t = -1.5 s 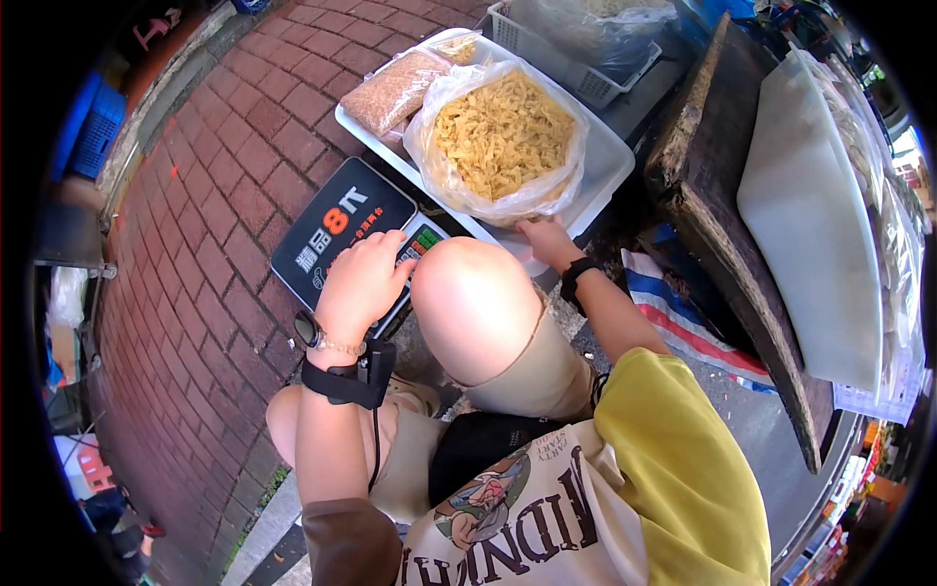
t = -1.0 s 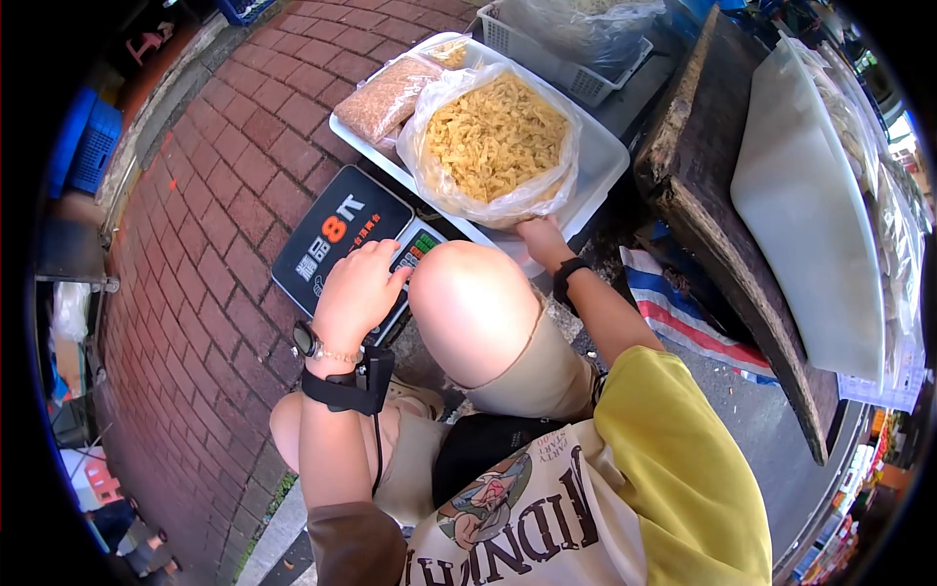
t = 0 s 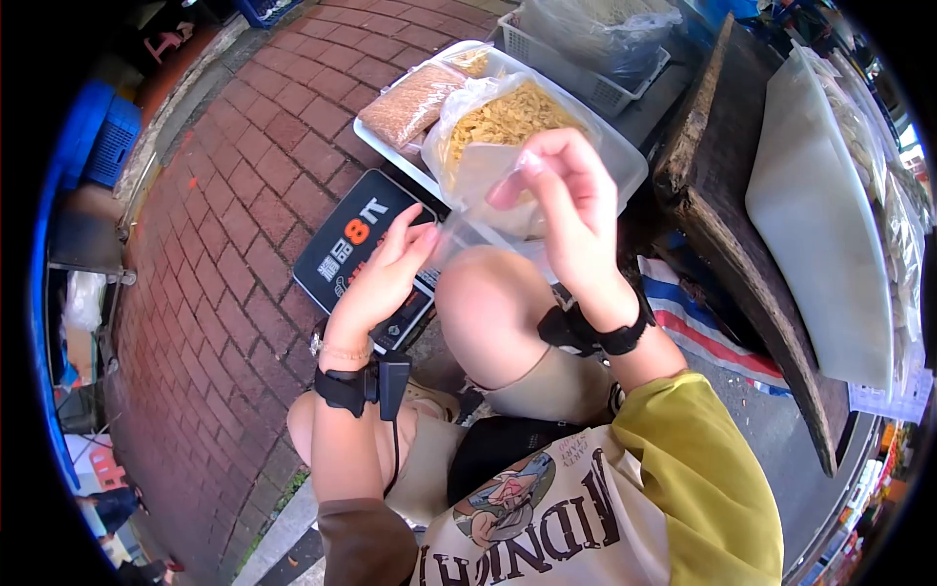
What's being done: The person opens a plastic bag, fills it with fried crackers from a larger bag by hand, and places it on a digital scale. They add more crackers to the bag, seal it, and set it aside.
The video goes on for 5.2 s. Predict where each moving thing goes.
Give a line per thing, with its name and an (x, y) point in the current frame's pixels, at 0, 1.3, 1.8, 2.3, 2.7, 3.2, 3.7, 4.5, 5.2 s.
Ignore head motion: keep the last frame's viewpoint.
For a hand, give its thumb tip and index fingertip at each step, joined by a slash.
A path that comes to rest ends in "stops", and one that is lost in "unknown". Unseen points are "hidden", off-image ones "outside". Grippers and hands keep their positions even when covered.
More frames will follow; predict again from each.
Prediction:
small clear zip bag: (483, 205) (268, 175) (280, 195) (300, 204) (296, 197) (312, 204) (340, 221) (399, 216) (412, 208)
left hand: (429, 224)/(424, 208) (206, 237)/(207, 228) (225, 224)/(228, 224) (254, 220)/(253, 222) (280, 211)/(267, 211) (280, 227)/(277, 233) (313, 225)/(308, 221) (369, 217)/(359, 220) (373, 227)/(387, 205)
right hand: (523, 159)/(519, 160) (303, 80)/(305, 75) (334, 123)/(351, 98) (316, 165)/(323, 158) (317, 176)/(330, 147) (344, 167)/(347, 154) (339, 191)/(356, 185) (509, 187)/(530, 144) (490, 199)/(480, 173)

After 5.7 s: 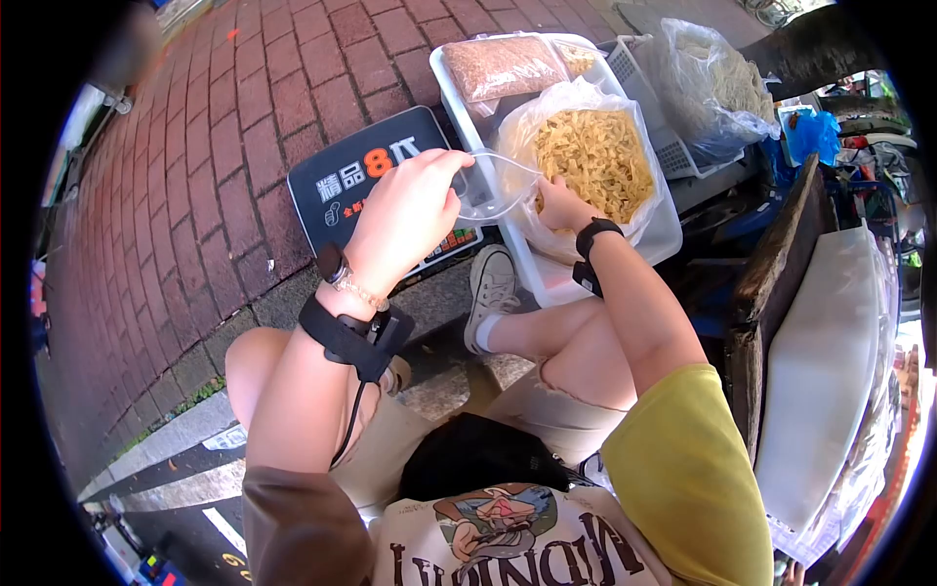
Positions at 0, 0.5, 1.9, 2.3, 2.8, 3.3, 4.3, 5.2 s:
small clear zip bag: (493, 186) (492, 194) (721, 216) (626, 132) (592, 143) (602, 159) (596, 157) (574, 148)
handful of yellow fried crackers: hidden hidden (616, 186) (646, 159) (669, 140) (616, 151) (611, 149) (592, 147)
left hand: (447, 184)/(468, 154) (438, 183)/(457, 166) (684, 198)/(697, 158) (600, 130)/(605, 96) (577, 151)/(582, 121) (592, 167)/(598, 123) (588, 174)/(597, 125) (571, 155)/(591, 120)
right hand: (546, 208)/(533, 173) (546, 206)/(539, 177) (604, 176)/(620, 161) (644, 158)/(653, 149) (679, 140)/(682, 133) (607, 148)/(623, 139) (608, 160)/(617, 145) (588, 159)/(602, 146)

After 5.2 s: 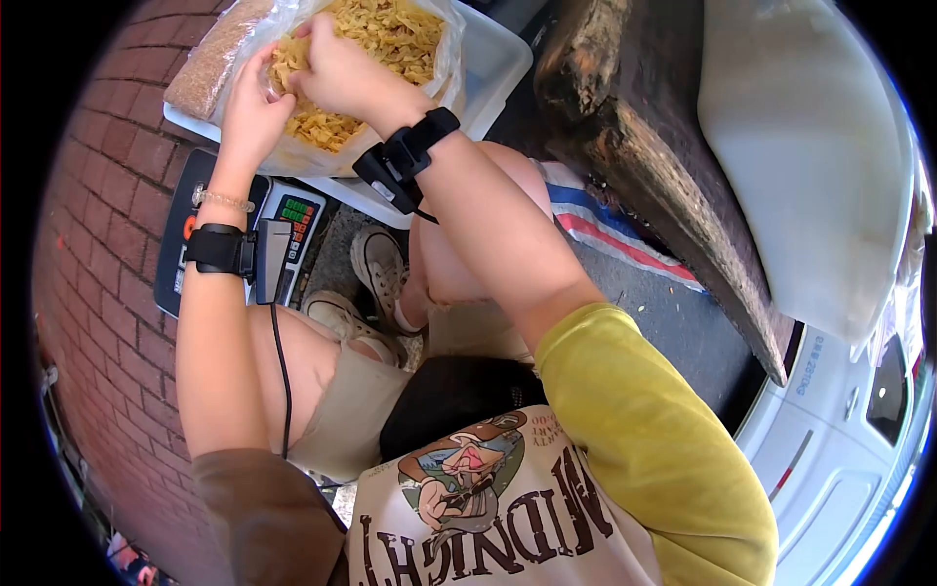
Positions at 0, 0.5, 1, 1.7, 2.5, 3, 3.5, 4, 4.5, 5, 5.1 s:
small clear zip bag: (283, 76) (280, 64) (300, 65) (297, 46) (291, 47) (267, 10) outside (269, 78) (282, 122) (245, 54) (245, 68)
handful of yellow fried crackers: (291, 60) (283, 48) (305, 48) (297, 38) (290, 44) (264, 2) hidden (272, 92) (293, 154) (240, 75) (243, 91)
left hand: (284, 85)/(276, 38) (292, 70)/(268, 31) (304, 75)/(288, 31) (253, 57)/(266, 26) (259, 52)/(264, 18) (221, 57)/(230, 41) (167, 47)/(178, 27) (196, 60)/(217, 32) (214, 102)/(239, 79) (192, 87)/(208, 52) (198, 83)/(211, 52)
right hand: (293, 75)/(307, 45) (283, 51)/(293, 46) (293, 62)/(325, 39) (300, 28)/outside outside outside outside (318, 0)/outside (312, 45)/(296, 37) (299, 2)/outside outside

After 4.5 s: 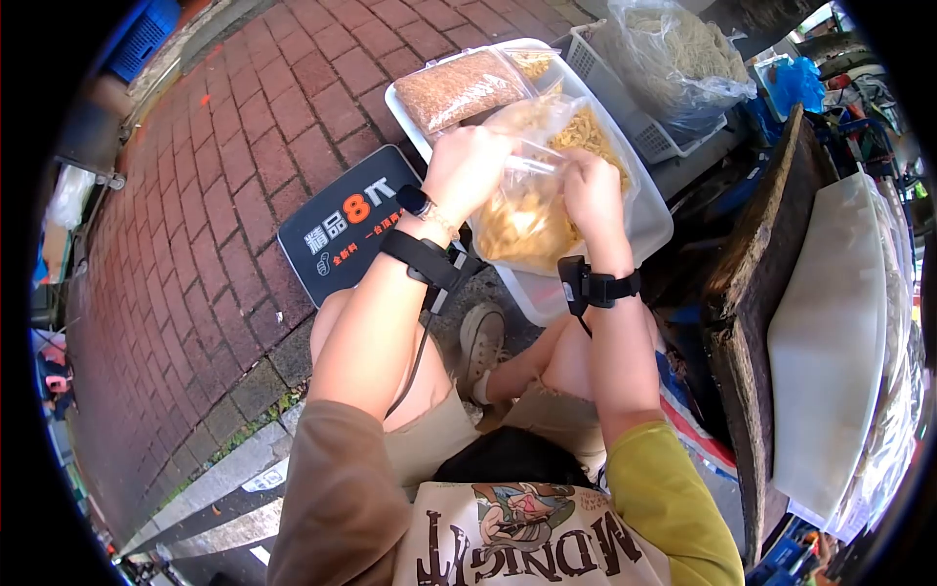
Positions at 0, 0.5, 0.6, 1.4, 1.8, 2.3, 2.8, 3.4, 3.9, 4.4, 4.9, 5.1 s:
small clear zip bag: (524, 202) (536, 139) (528, 147) (537, 143) (524, 144) (532, 143) (538, 136) (518, 136) (519, 142) stops
handful of yellow fried crackers: (520, 230) (525, 151) (517, 162) (531, 167) (521, 158) hidden hidden hidden hidden hidden hidden hidden
handful of yellow fried crackers: hidden hidden hidden hidden (563, 198) (600, 173) (637, 146) (593, 138) (562, 159) (557, 162) (559, 173) (556, 172)
left hand: (491, 150)/(513, 147) (489, 128)/(511, 111) (491, 126)/(508, 110) (513, 151)/(514, 117) (503, 147)/(503, 114) (535, 163)/(533, 124) (554, 168)/(549, 131) (563, 167)/(563, 129) (546, 181)/(557, 135) (546, 176)/(559, 136) (555, 179)/(576, 141) (552, 180)/(575, 143)
right hand: (571, 164)/(559, 146) (590, 135)/(587, 115) (601, 129)/(607, 116) (544, 245)/(541, 210) (552, 200)/(567, 178) (603, 160)/(613, 153) (644, 142)/(666, 135) (584, 150)/(608, 135) (571, 178)/(562, 165) (568, 185)/(558, 158) (568, 172)/(561, 163) (561, 177)/(553, 163)

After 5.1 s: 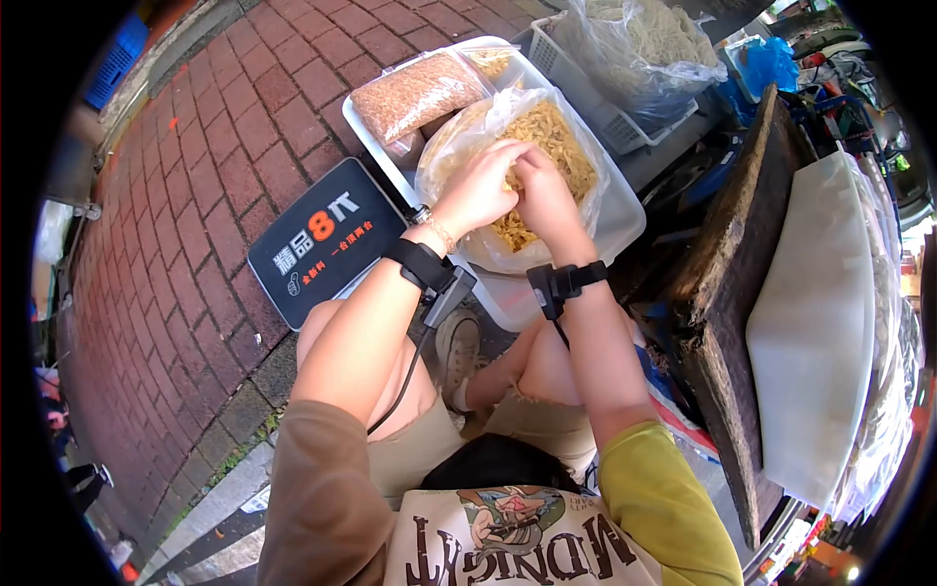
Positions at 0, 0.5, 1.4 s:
small clear zip bag: (471, 154) (505, 153) (486, 153)
handful of yellow fried crackers: (514, 176) (518, 156) (501, 159)
left hand: (508, 185)/(530, 145) (499, 165)/(513, 134) (490, 168)/(509, 134)
right hand: (519, 180)/(510, 166) (569, 152)/(567, 131) (494, 184)/(498, 185)

